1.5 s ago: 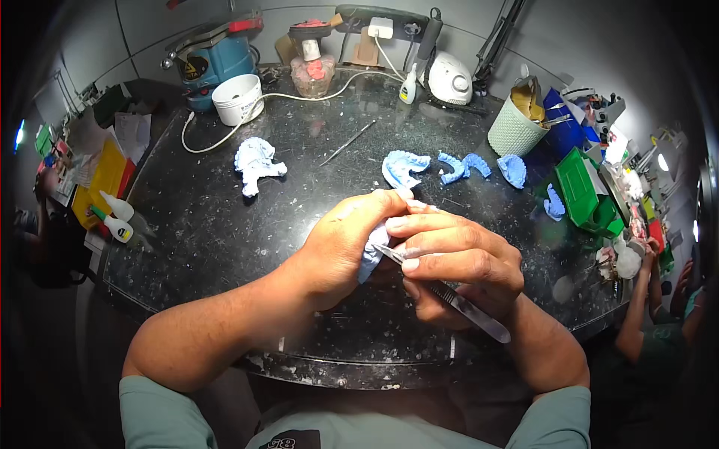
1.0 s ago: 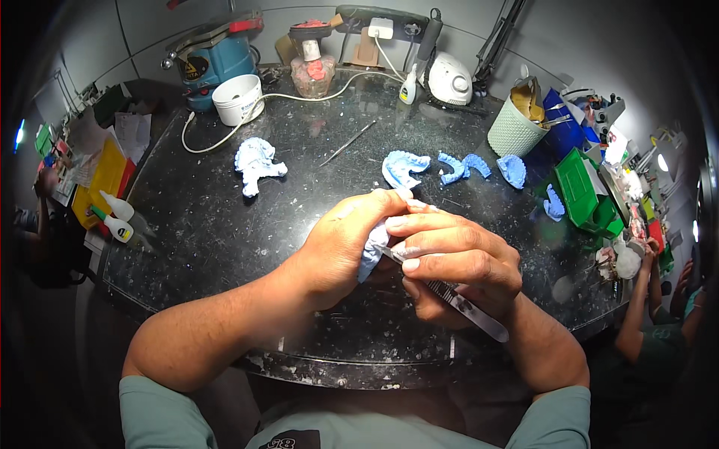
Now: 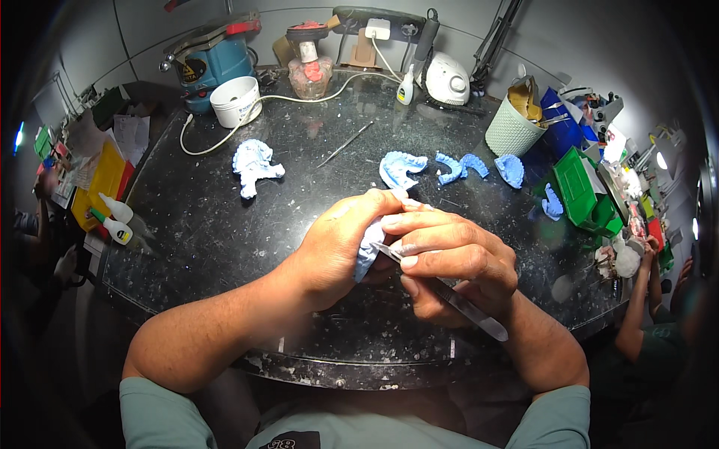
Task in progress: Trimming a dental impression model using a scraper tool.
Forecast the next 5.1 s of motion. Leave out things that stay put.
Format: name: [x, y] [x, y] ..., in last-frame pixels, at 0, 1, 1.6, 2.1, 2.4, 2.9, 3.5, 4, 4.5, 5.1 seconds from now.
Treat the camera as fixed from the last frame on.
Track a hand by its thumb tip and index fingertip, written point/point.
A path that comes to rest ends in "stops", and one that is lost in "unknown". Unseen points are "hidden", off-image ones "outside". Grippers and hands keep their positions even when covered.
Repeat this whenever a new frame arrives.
light blue dental arch model: [367, 250] [372, 241] [355, 262] [325, 205] [344, 166] [363, 205] stops
metal scalpel-style scraper: [440, 288] [447, 286] [484, 238] [474, 198] [466, 184] [467, 187] [461, 191] [461, 190] [459, 192] [464, 186]
left hand: [403, 246]/[408, 206] [392, 202]/[407, 222] [406, 203]/[366, 264] [333, 130]/[334, 198] [386, 194]/[353, 169] [391, 251]/[379, 201] [392, 257]/[386, 209] stops
right hand: [399, 272]/[412, 265] [408, 265]/[415, 259] [456, 224]/[469, 202] [432, 188]/[430, 180] [424, 193]/[417, 198] [429, 192]/[418, 202] [416, 205]/[409, 207] [417, 203]/[410, 205] [413, 207]/[406, 208] [421, 198]/[409, 202]

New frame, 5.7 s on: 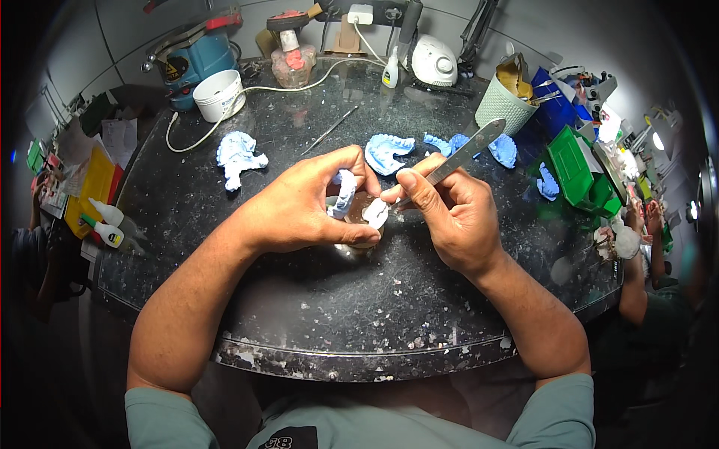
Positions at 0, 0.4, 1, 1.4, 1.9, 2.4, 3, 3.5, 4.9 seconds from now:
light blue dental arch model: [345, 192] [345, 192] [344, 192] [345, 194] [331, 180] [357, 203] [366, 205] [362, 215] [357, 209]
metal scalpel-style scraper: [448, 165] [449, 164] [449, 165] [452, 163] [483, 169] [446, 243] [445, 255] [446, 268] [447, 255]
left hand: [375, 241]/[361, 194] [373, 242]/[361, 194] [374, 243]/[368, 194] [376, 244]/[365, 196] [352, 203]/[348, 171] [385, 215]/[408, 119] [399, 218]/[422, 125] [397, 212]/[424, 146] [391, 215]/[419, 151]
right hand: [404, 182]/[395, 184] [405, 181]/[394, 184] [404, 183]/[394, 185] [410, 176]/[398, 185] [458, 160]/[431, 155] [397, 246]/[415, 208] [406, 244]/[434, 227] [409, 250]/[432, 240] [416, 240]/[426, 229]

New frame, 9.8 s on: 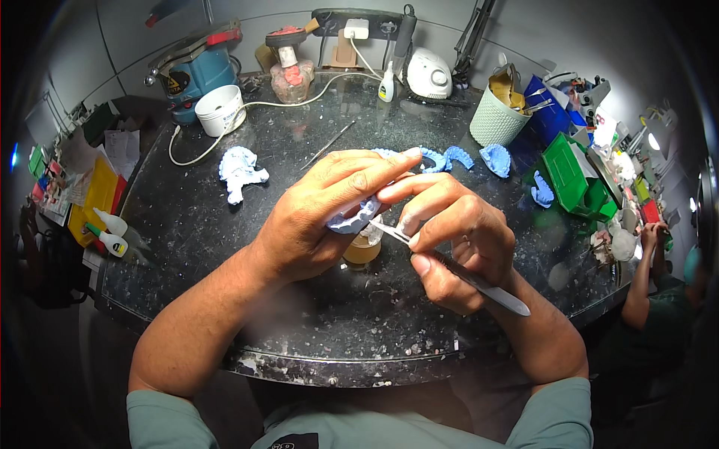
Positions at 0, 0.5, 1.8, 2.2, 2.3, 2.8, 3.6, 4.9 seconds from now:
light blue dental arch model: [354, 217] [356, 217] [350, 220] [352, 220] [352, 221] [350, 212] [345, 201] [342, 198]
metal scalpel-style scraper: [449, 265] [437, 262] [447, 263] [445, 265] [444, 265] [459, 229] [439, 172] [437, 180]
left hand: [381, 224]/[406, 157] [387, 221]/[404, 151] [368, 197]/[397, 157] [368, 201]/[400, 161] [367, 201]/[399, 161] [363, 197]/[391, 162] [377, 256]/[367, 200] [371, 252]/[368, 203]
right hand: [423, 252]/[421, 242] [408, 247]/[414, 235] [411, 249]/[416, 237] [411, 252]/[415, 239] [411, 253]/[414, 240] [436, 228]/[433, 210] [408, 177]/[393, 190] [394, 200]/[384, 202]

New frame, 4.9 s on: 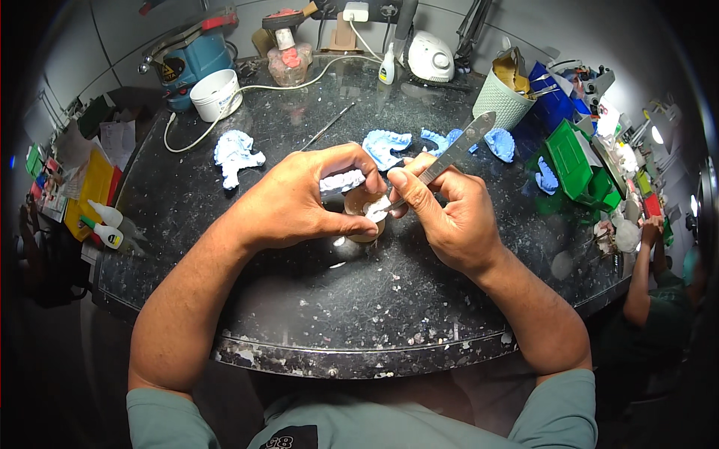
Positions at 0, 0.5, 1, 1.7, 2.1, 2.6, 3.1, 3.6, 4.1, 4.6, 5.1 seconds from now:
light blue dental arch model: [342, 181] [341, 182] [338, 183] [341, 151] [353, 163] [368, 179] [365, 178] [363, 171] [363, 175] [336, 158] [337, 185]
metal scalpel-style scraper: [442, 162] [443, 159] [435, 160] [481, 163] [470, 213] [452, 239] [441, 234] [446, 234] [447, 236] [454, 165] [442, 161]
left hand: [373, 237]/[369, 186] [374, 240]/[370, 189] [373, 237]/[369, 190] [357, 161]/[375, 115] [362, 170]/[386, 126] [376, 193]/[400, 144] [371, 193]/[397, 140] [361, 187]/[397, 134] [364, 188]/[400, 135] [370, 169]/[366, 161] [362, 231]/[378, 192]
right hand: [396, 182]/[386, 185] [398, 178]/[387, 186] [403, 168]/[389, 185] [468, 146]/[428, 143] [412, 210]/[423, 172] [402, 222]/[413, 195] [404, 216]/[411, 198] [406, 213]/[414, 201] [403, 216]/[413, 200] [418, 155]/[408, 153] [405, 171]/[391, 187]

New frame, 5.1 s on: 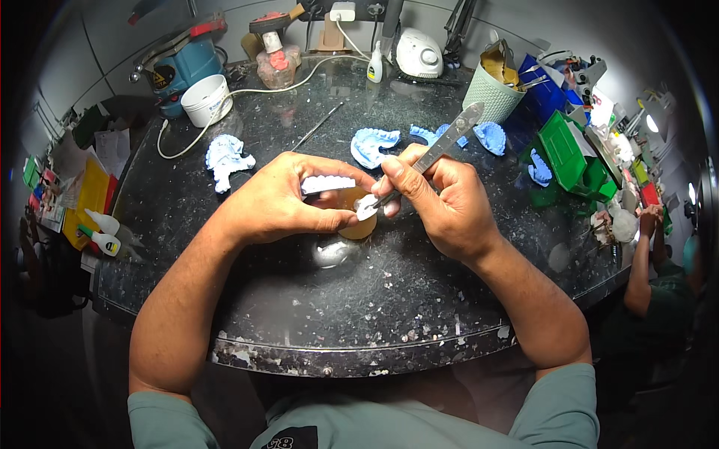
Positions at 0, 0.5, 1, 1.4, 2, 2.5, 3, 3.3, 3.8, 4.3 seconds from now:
light blue dental arch model: [327, 184] [332, 183] [332, 184] [332, 184] [331, 184] [332, 186] [330, 185] [324, 161] [348, 168] [350, 172]
metal scalpel-style scraper: [429, 156] [426, 157] [425, 159] [425, 157] [421, 159] [424, 157] [428, 155] [459, 159] [452, 226] [436, 231]
left hand: [353, 228]/[368, 190] [353, 228]/[372, 193] [352, 229]/[370, 192] [352, 229]/[370, 190] [352, 228]/[371, 189] [352, 229]/[370, 191] [354, 228]/[369, 185] [342, 175]/[332, 141] [345, 176]/[349, 147] [352, 186]/[353, 148]
right hand: [392, 168]/[380, 184] [388, 170]/[378, 185] [389, 170]/[376, 181] [390, 167]/[375, 176] [386, 170]/[374, 187] [389, 167]/[374, 180] [400, 156]/[383, 173] [432, 155]/[413, 132] [403, 211]/[419, 178] [390, 213]/[411, 189]

